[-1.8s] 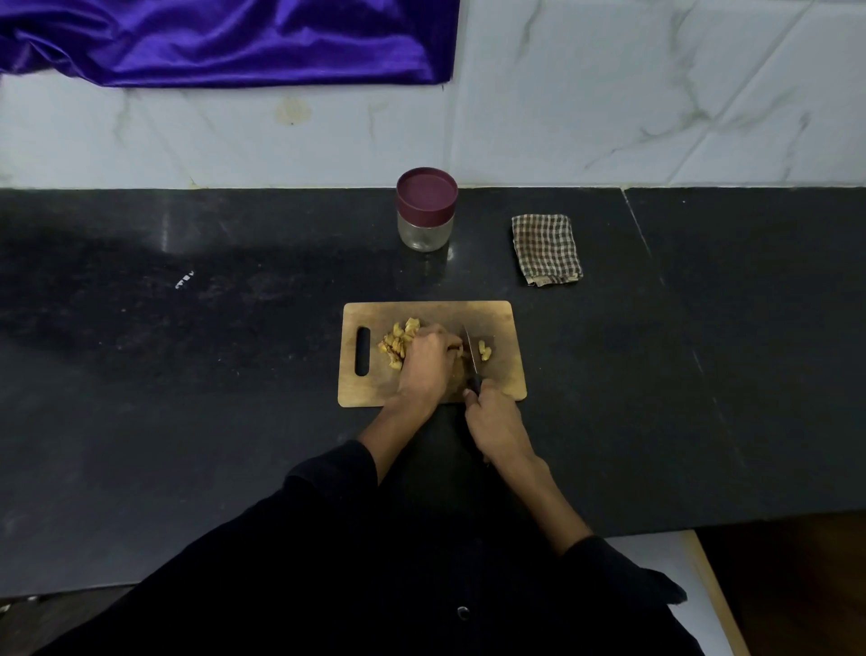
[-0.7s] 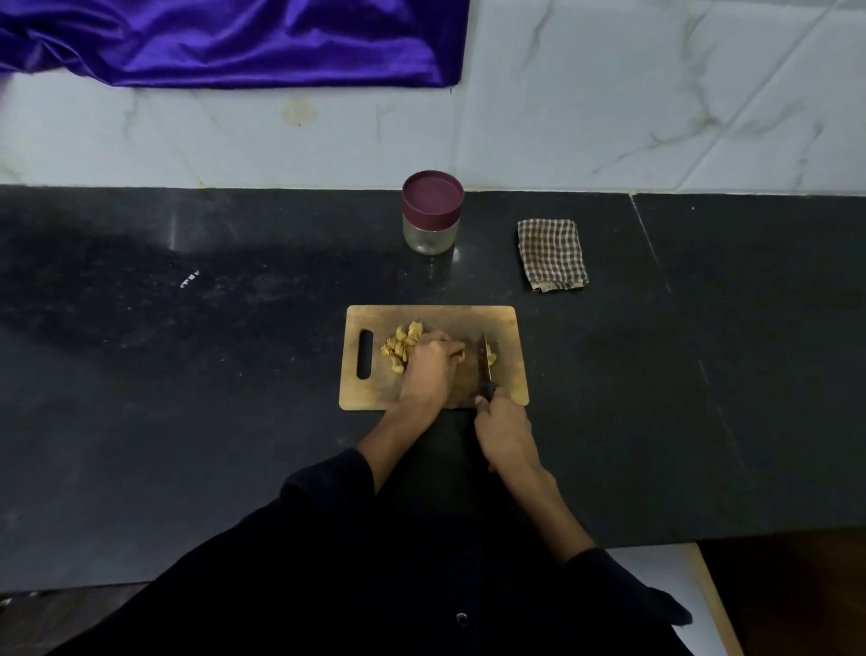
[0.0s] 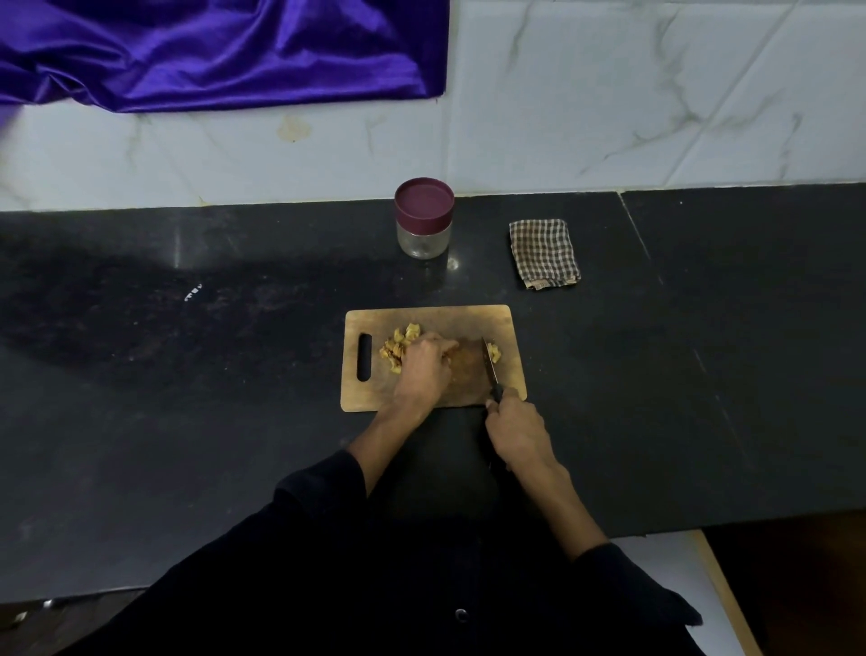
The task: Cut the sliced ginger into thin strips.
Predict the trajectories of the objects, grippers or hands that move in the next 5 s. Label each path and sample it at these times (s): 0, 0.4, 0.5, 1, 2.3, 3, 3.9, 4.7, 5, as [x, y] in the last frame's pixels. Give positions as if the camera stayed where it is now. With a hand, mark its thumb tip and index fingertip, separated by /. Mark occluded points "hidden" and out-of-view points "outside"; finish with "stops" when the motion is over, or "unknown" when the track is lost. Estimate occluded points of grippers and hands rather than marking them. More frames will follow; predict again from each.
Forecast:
small black-handled knife: [494, 379] [489, 377] [487, 375] [469, 355] [472, 357] [472, 356] [482, 362] stops
left hand: [439, 356]/[454, 340] [439, 358]/[453, 341] [429, 360]/[444, 345] [385, 368]/[391, 350] [421, 336]/[429, 331] [420, 353]/[426, 346] [419, 351]/[432, 349] [449, 340]/[457, 341] [451, 349]/[461, 346]
right hand: [489, 398]/[496, 400] [487, 398]/[493, 398] [485, 396]/[491, 398] [465, 373]/[471, 373] [465, 376]/[470, 378] [468, 374]/[470, 376] [481, 379]/[480, 386] stops

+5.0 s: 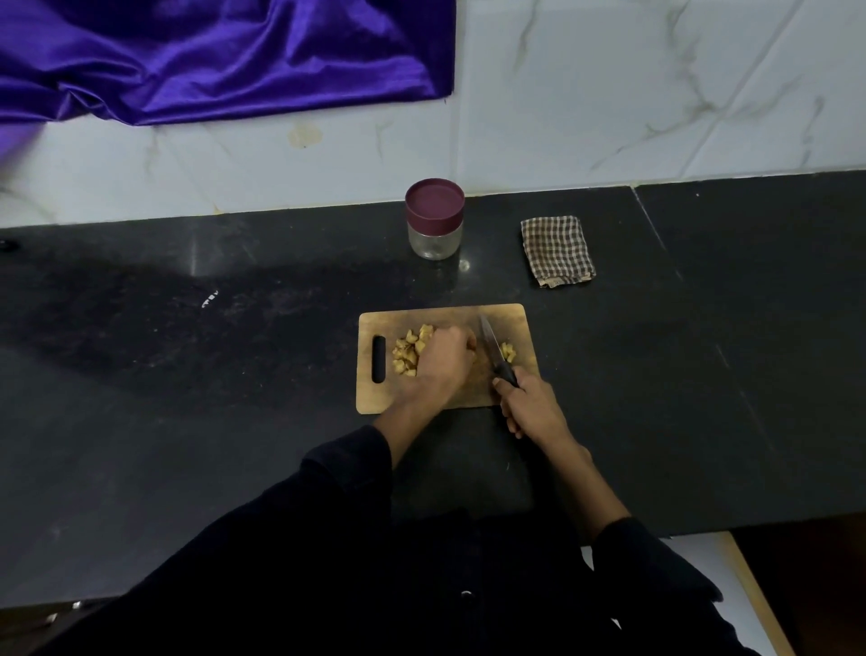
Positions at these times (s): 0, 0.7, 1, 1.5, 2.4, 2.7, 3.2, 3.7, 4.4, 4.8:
small black-handled knife: [499, 358] [498, 359] [497, 358] [499, 359] [498, 359] [499, 359] [499, 357] [494, 365] [484, 373] [484, 383]
yellow ginger slice: hidden hidden [411, 329] [416, 323] [461, 340] [465, 346] [466, 353] [467, 356] [468, 358] hidden
left hand: [465, 349]/[476, 346] [407, 334]/[417, 333] [408, 321]/[414, 316] [414, 316]/[419, 313] [460, 343]/[476, 337] [459, 354]/[478, 347] [467, 361]/[470, 352] stops
right hand: [498, 378]/[498, 389] [496, 378]/[493, 384] [497, 377]/[494, 384] [497, 378]/[495, 387] [498, 377]/[498, 388] [498, 377]/[499, 387] [492, 375]/[492, 384] [488, 383]/[492, 388] [480, 397]/[484, 397] [482, 411]/[488, 407]

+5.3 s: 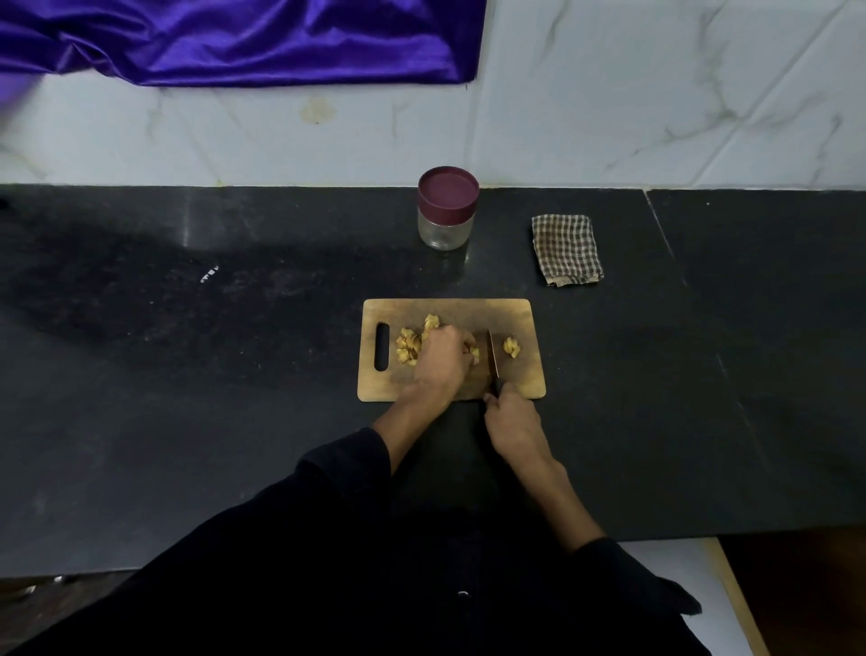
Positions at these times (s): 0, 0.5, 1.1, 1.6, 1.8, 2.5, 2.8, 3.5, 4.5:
small black-handled knife: [495, 371] [508, 361] [510, 361] [509, 376] [507, 379] [492, 366] [493, 368] [492, 373] [487, 379]
right hand: [487, 393]/[490, 393] [499, 377]/[498, 390] [506, 378]/[510, 381] [508, 386]/[500, 411] [512, 382]/[496, 414] [490, 387]/[489, 395] [491, 388]/[490, 396] [486, 390]/[486, 395] [483, 402]/[487, 411]

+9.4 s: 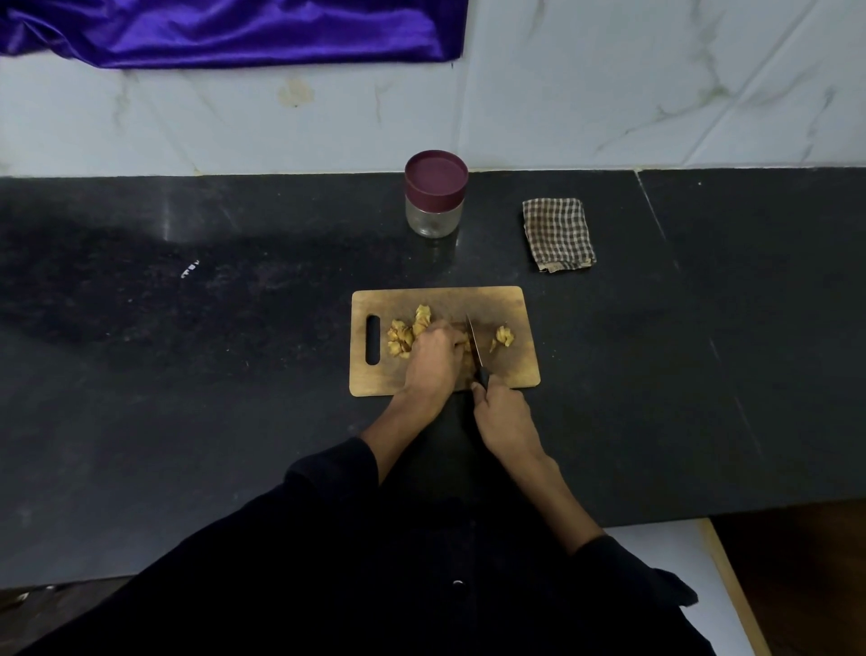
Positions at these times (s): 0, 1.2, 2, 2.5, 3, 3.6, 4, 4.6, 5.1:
yellow ginger slice: [467, 345] [466, 343] [467, 346] [469, 345] [472, 343] [491, 340] stops
thick yellow ginger slice: hidden hidden hidden hidden hidden [423, 339] [423, 339] [421, 333] [467, 342]
left hand: [457, 343]/[466, 338] [457, 344]/[464, 338] [454, 344]/[466, 340] [456, 349]/[463, 342] [450, 344]/[465, 352] [405, 339]/[416, 324] [418, 342]/[424, 321] [422, 340]/[423, 336] [463, 337]/[465, 333]

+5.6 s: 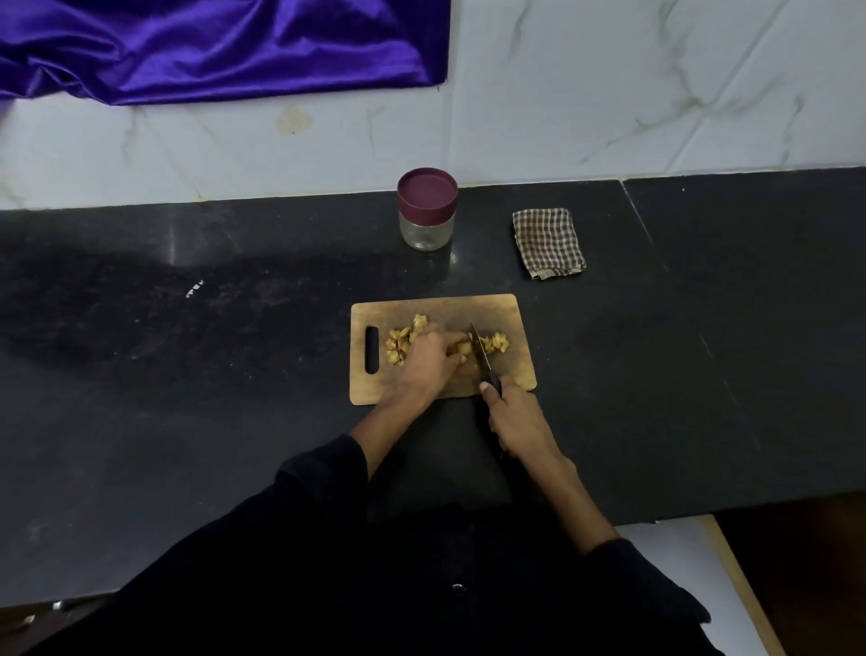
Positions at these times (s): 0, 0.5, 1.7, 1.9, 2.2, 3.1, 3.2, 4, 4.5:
small black-handled knife: [487, 368] [481, 364] [477, 365] [482, 378] [489, 369] [479, 366] [479, 366] [475, 368] [473, 356]
right hand: [481, 381]/[483, 392] [476, 380]/[480, 389] [475, 386]/[481, 391] [480, 400]/[487, 404] [484, 386]/[489, 394] [475, 381]/[477, 392] [475, 382]/[478, 392] [475, 385]/[481, 389] [472, 374]/[479, 377]

